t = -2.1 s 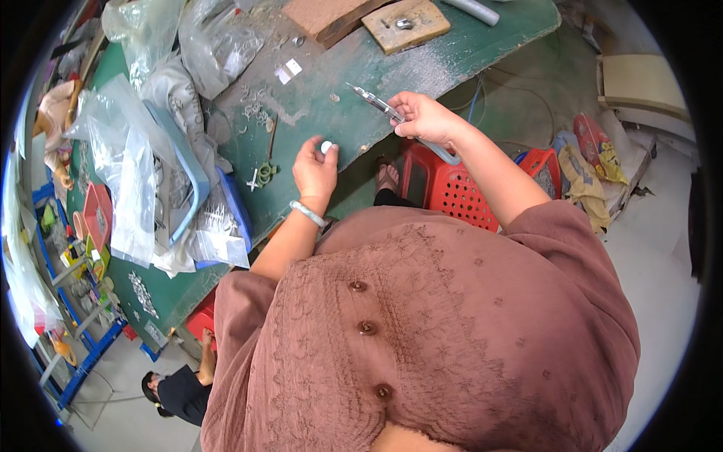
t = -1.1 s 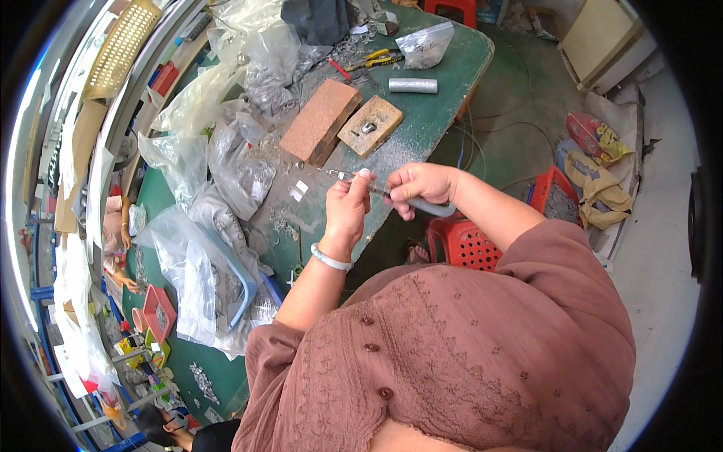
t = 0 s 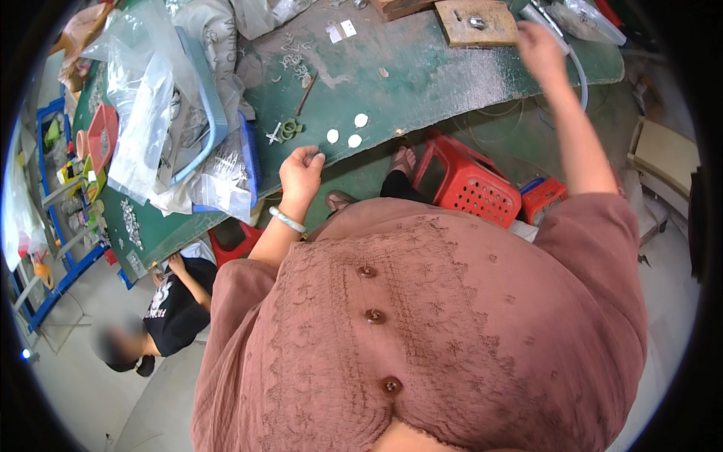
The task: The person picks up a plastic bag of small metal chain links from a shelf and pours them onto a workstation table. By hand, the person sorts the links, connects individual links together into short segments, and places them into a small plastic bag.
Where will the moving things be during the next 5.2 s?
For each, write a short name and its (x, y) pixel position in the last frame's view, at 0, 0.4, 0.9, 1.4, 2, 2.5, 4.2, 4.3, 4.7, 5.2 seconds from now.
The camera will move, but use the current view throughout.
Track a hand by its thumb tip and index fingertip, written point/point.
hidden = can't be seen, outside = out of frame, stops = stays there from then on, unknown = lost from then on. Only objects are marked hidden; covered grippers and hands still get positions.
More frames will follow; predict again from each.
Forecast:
bunch of small silver discs: (332, 136) (333, 135) (327, 138) (294, 200) (245, 306) (218, 333) (181, 346) (179, 345) (172, 325) (164, 320)
small silver disc: (355, 140) (355, 140) (355, 140) (370, 134) (256, 249) (213, 315) hidden hidden hidden hidden
left hand: (320, 156)/(315, 152) (336, 138)/(327, 133) (333, 133)/(331, 135) (306, 190)/(303, 188) (252, 292)/(250, 289) (220, 316)/(220, 310) (185, 340)/(186, 339) (183, 339)/(184, 339) (175, 318)/(175, 317) (168, 315)/(169, 315)
right hand: (517, 35)/(516, 25) (370, 121)/(366, 118) (365, 128)/(360, 126) (379, 130)/(371, 125) (261, 248)/(259, 246) (212, 318)/(211, 312) (184, 262)/(185, 258) (184, 263)/(185, 259) (181, 271)/(182, 267) (184, 263)/(186, 259)

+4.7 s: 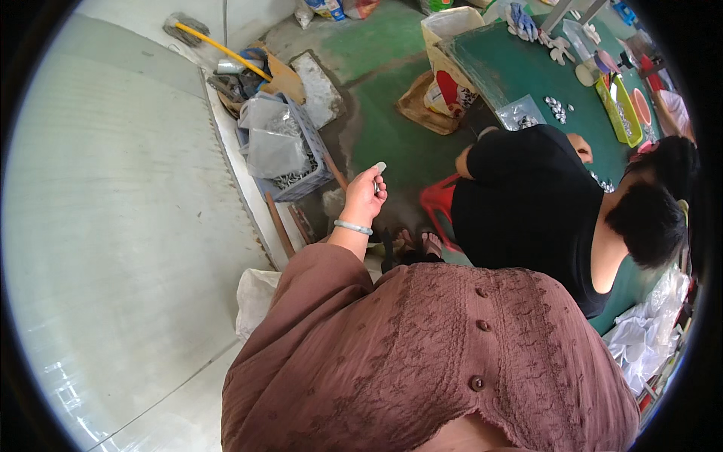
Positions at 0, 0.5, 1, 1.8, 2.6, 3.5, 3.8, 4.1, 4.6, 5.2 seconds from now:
bunch of small silver discs: (377, 175) (355, 132) (313, 20) hidden hidden hidden hidden hidden hidden hidden
left hand: (373, 167)/(376, 168) (353, 126)/(354, 129) (311, 16)/(310, 19) outside outside unknown
right hand: (505, 239)/(503, 234) (499, 229)/(499, 228) (454, 170)/(457, 174) outside outside unknown

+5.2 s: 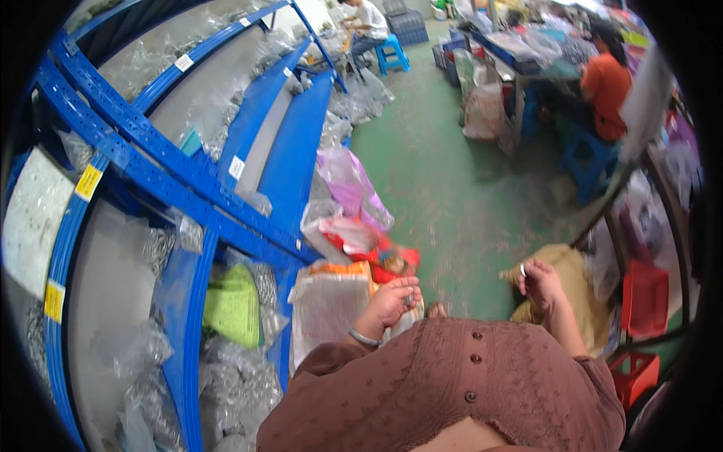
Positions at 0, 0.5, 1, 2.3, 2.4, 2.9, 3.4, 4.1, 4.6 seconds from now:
bunch of small silver discs: (409, 299) (371, 185) (343, 150) (310, 107) (308, 104) (394, 80) (455, 63) (497, 73) (546, 69)
small silver disc: (523, 271) (421, 128) (365, 75) hidden hidden hidden hidden hidden hidden
left hand: (410, 288)/(415, 281) (371, 174)/(374, 171) (340, 145)/(340, 144) (313, 114)/(312, 120) (305, 103)/(302, 109) (402, 73)/(396, 83) (467, 55)/(465, 61) (507, 70)/(508, 74) (555, 69)/(555, 71)
right hand: (526, 266)/(527, 269) (538, 235)/(537, 236) (366, 75)/(366, 76) (216, 103)/(217, 102) (211, 95)/(212, 96) (324, 87)/(325, 90) (442, 58)/(447, 58) (507, 71)/(508, 75) (555, 69)/(555, 73)

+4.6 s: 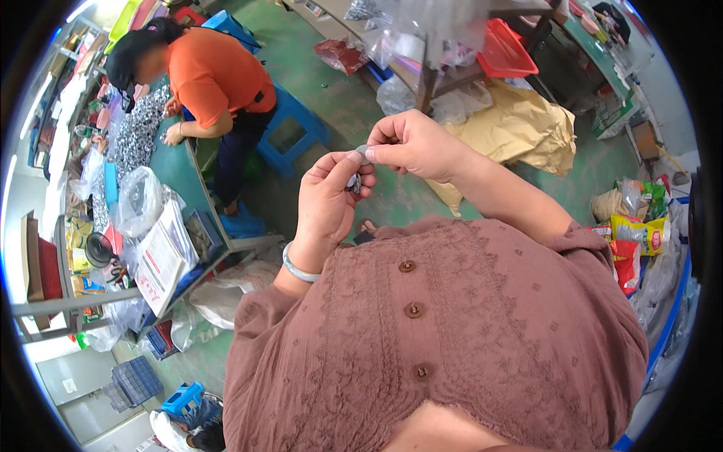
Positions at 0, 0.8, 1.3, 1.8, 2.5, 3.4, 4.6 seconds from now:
bunch of small silver discs: (354, 182) (266, 36) outside outside outside (206, 21) (146, 50)
left hand: (353, 154)/(359, 156) (251, 37)/(258, 30) outside outside outside (205, 19)/(205, 20) (141, 51)/(141, 51)
right hand: (366, 153)/(374, 159) (274, 16)/(273, 19) outside outside outside outside outside

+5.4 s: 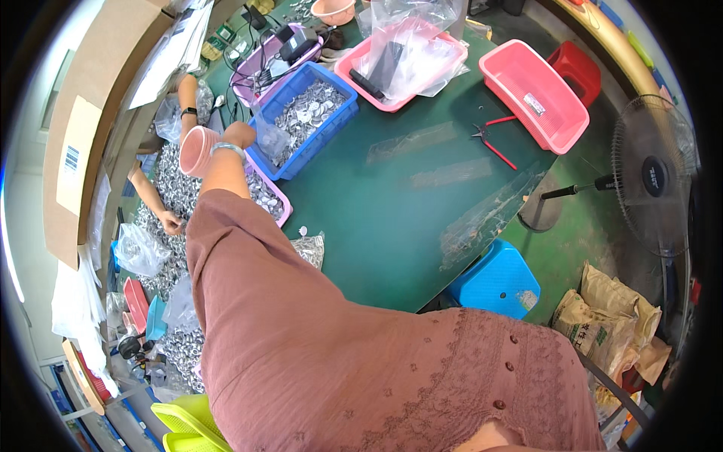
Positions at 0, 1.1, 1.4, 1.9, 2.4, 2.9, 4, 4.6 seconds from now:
left hand: (249, 134)/(246, 135) (271, 126)/(266, 119) (282, 124)/(283, 121) (280, 132)/(280, 134) (271, 114)/(272, 107) (382, 267)/(377, 260) (400, 234)/(377, 223) unknown
right hand: (516, 320)/(514, 322) (520, 326)/(518, 328) (523, 330)/(521, 333) (529, 348)/(527, 350) (539, 357)/(538, 357) (561, 311)/(560, 315) (479, 108)/(474, 104) (480, 112)/(478, 109)

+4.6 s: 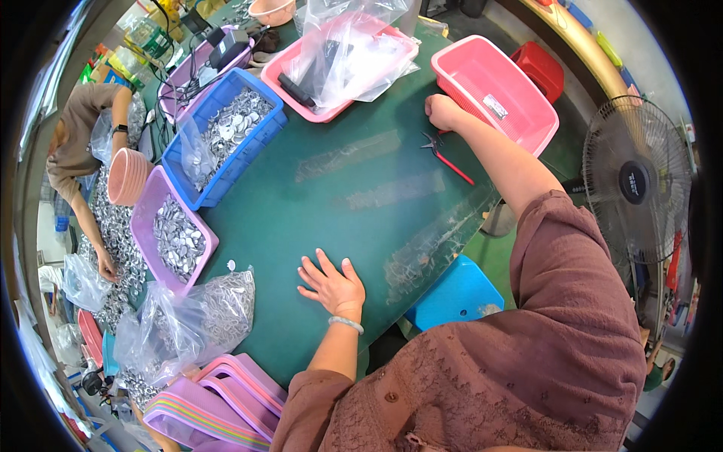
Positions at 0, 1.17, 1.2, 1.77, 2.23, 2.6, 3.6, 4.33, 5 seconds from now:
small jagged silver-white piece: (230, 264) (230, 264) (230, 264) (230, 264) (230, 264) (230, 264) (239, 220) (224, 220) (226, 222)
right hand: (428, 114)/(426, 112) (356, 158)/(356, 157) (345, 156)/(345, 156) (401, 201)/(392, 187) (461, 181)/(457, 171) (445, 166)/(442, 148) (444, 174)/(442, 155) unknown

